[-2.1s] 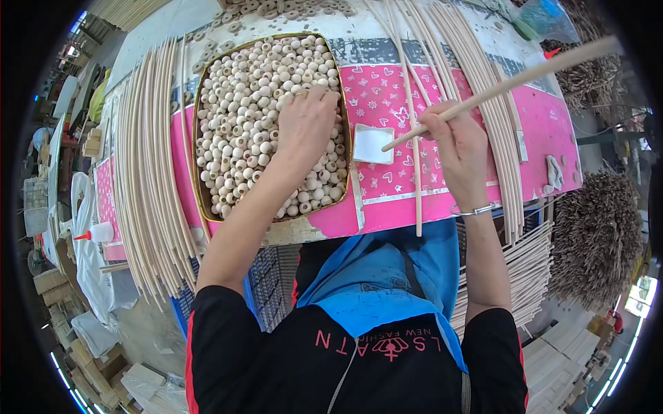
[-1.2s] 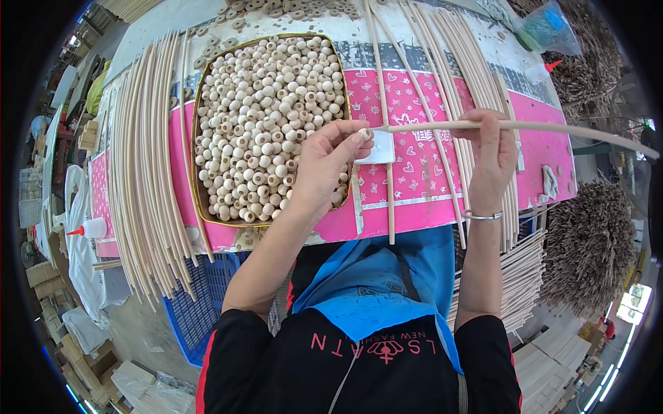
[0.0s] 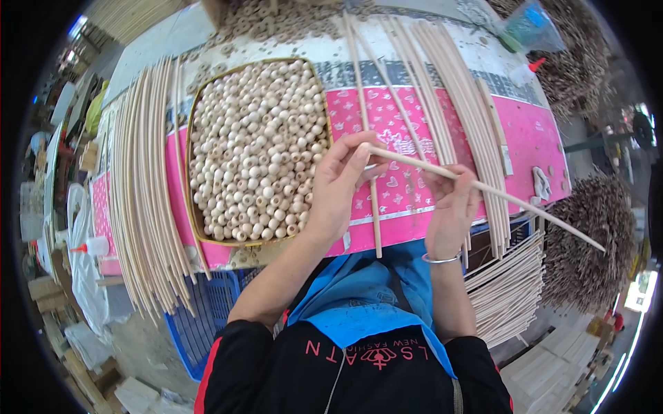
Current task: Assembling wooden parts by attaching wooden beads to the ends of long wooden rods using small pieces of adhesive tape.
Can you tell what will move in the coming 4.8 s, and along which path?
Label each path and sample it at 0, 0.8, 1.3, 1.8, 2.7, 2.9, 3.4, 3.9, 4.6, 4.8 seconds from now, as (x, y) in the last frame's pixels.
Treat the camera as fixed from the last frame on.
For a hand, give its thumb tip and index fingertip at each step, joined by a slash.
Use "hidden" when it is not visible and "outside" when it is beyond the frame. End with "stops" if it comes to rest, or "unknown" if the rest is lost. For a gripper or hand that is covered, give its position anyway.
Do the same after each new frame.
long wooden rod: (481, 186) (455, 241) (501, 293) hidden hidden hidden hidden hidden hidden hidden
long wooden rod: (399, 103) (399, 103) (399, 103) (407, 128) (450, 98) (432, 91) (470, 98) (499, 128) (491, 144) (496, 149)
round wooden bead: (366, 149) (406, 111) hidden hidden hidden hidden hidden hidden hidden hidden
round wooden bead: hidden hidden hidden hidden hidden (317, 156) (320, 149) (346, 145) (352, 153) (377, 145)
left hand: (364, 148)/(373, 135) (410, 83)/(423, 81) (412, 207)/(422, 193) (342, 198)/(353, 181) (311, 152)/(305, 148) (316, 162)/(312, 156) (316, 150)/(321, 141) (340, 145)/(349, 134) (348, 153)/(358, 143) (367, 146)/(378, 141)
right hand: (470, 175)/(447, 168) (452, 281)/(451, 275) (512, 293)/(519, 295) (433, 195)/(438, 181) (385, 132)/(390, 131) (366, 125)/(370, 124) (409, 109)/(403, 109) (489, 121)/(467, 119) (484, 141)/(462, 136) (496, 147)/(469, 140)

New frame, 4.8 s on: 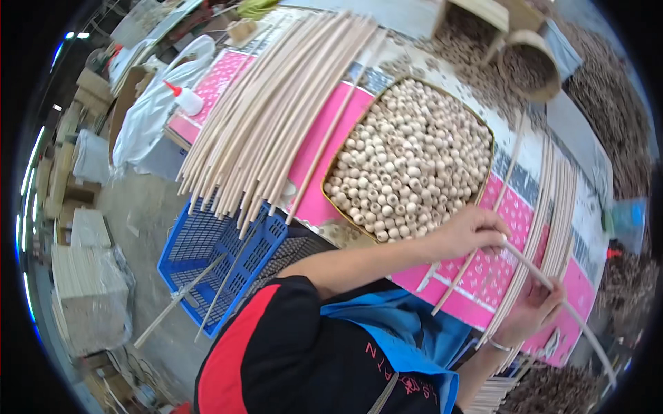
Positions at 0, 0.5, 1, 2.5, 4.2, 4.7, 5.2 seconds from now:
long wooden rod: (559, 297) (523, 292) (508, 307) hidden hidden hidden hidden
long wooden rod: (495, 207) (495, 207) (495, 207) (499, 233) (540, 244) (555, 280) (556, 304)
round wooden bead: (502, 239) (495, 193) (508, 197) hidden hidden hidden hidden
left hand: (500, 236)/(505, 237) (503, 198)/(510, 193) (530, 189)/(537, 189) (456, 248)/(473, 227) (431, 193)/(434, 192) (424, 186)/(434, 188) (475, 244)/(481, 235)
right hand: (563, 296)/(552, 280) (528, 336)/(536, 325) (463, 370)/(466, 365) (471, 282)/(471, 272) (488, 246)/(489, 246) (505, 257)/(504, 255) (529, 276)/(527, 270)

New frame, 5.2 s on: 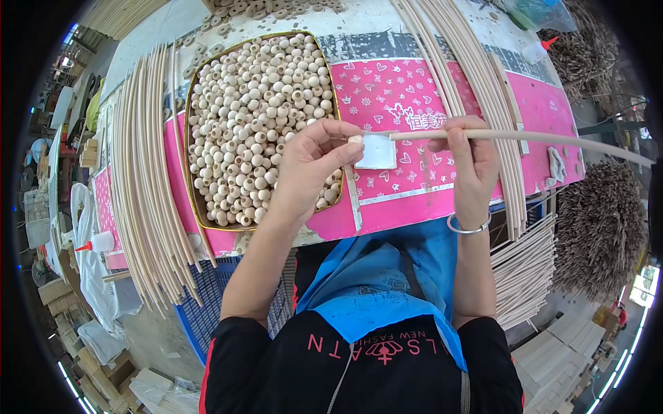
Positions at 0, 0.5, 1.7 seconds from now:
long wooden rod: (518, 136) (516, 167) (491, 209)
round wooden bead: (355, 142) (380, 148) (331, 99)
left hand: (360, 149)/(362, 134) (368, 141)/(378, 137) (335, 104)/(330, 78)
right hand: (454, 130)/(447, 127) (467, 154)/(454, 149) (494, 227)/(516, 207)

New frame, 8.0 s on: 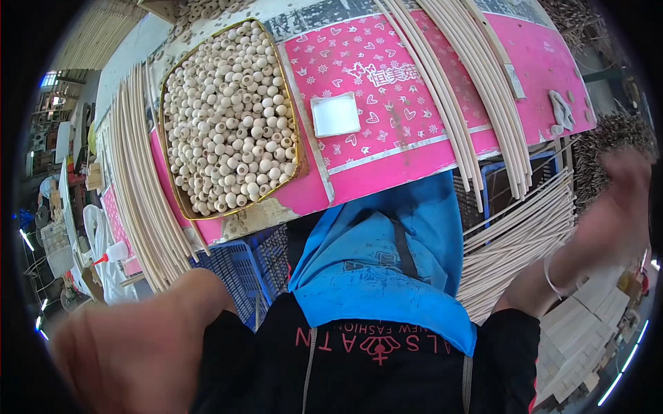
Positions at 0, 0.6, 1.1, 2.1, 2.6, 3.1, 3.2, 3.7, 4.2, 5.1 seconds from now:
long wooden rod: (440, 88) (452, 76) (481, 43) (466, 36) (477, 29) (525, 76) (522, 82) (517, 90) (518, 101) (423, 151)
round wooden bead: hidden hidden hidden (271, 125) (263, 133) (312, 108) (319, 110) (325, 119) (322, 127) (279, 76)

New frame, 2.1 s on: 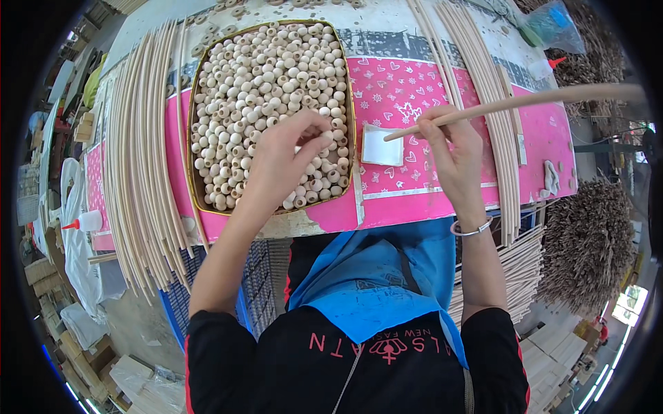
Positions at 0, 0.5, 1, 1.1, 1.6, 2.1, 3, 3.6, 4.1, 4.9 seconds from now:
long wooden rod: (497, 106) (508, 102) (535, 150) (532, 155) (525, 159) (524, 168) (432, 193) (486, 288) hidden hidden
round wooden bead: (327, 137) (325, 143) (375, 135) (382, 139) (388, 149) (389, 157) (351, 92) hidden hidden hidden
left hand: (326, 142)/(326, 132) (328, 143)/(339, 126) (375, 141)/(377, 128) (381, 144)/(384, 129) (387, 155)/(391, 143) (384, 156)/(387, 145) (359, 86)/(367, 76) (453, 169)/(459, 153) (406, 181)/(414, 167) (414, 197)/(422, 183)
right hand: (423, 123)/(425, 119) (429, 117)/(428, 115) (505, 137)/(490, 132) (509, 143)/(494, 137) (496, 150)/(482, 144) (491, 161)/(476, 154) (481, 258)/(484, 248) (487, 291)/(482, 287) (484, 288)/(488, 292) (474, 269)/(484, 272)

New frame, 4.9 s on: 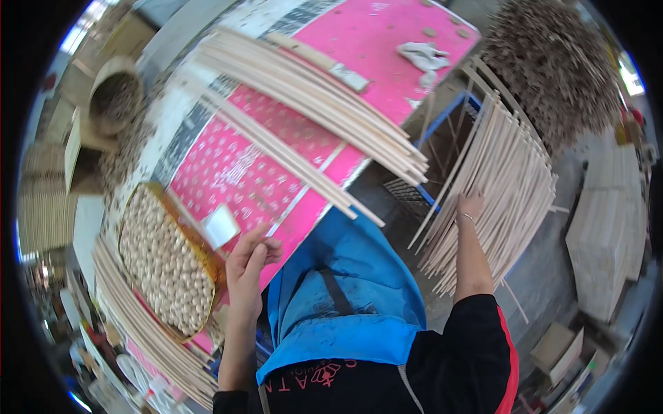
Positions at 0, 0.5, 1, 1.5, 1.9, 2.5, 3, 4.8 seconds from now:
long wooden rod: (280, 147) (280, 147) (263, 119) (249, 105) (236, 120) (203, 136) (217, 154) (305, 230)
round wooden bead: hidden hidden hidden (192, 246) (191, 258) (193, 259) (193, 245) (141, 227)
left hand: (262, 246)/(265, 225) (180, 243)/(178, 230) (172, 243)/(170, 238) (189, 251)/(187, 240) (187, 261)/(190, 247) (190, 265)/(191, 250) (191, 250)/(189, 231) (143, 222)/(147, 201)
right hand: (463, 194)/(476, 187) (316, 187)/(322, 168) (311, 161)/(316, 155) (249, 176)/(249, 171) (223, 192)/(227, 188) (199, 203)/(202, 198) (214, 166)/(212, 173) (384, 238)/(383, 225)

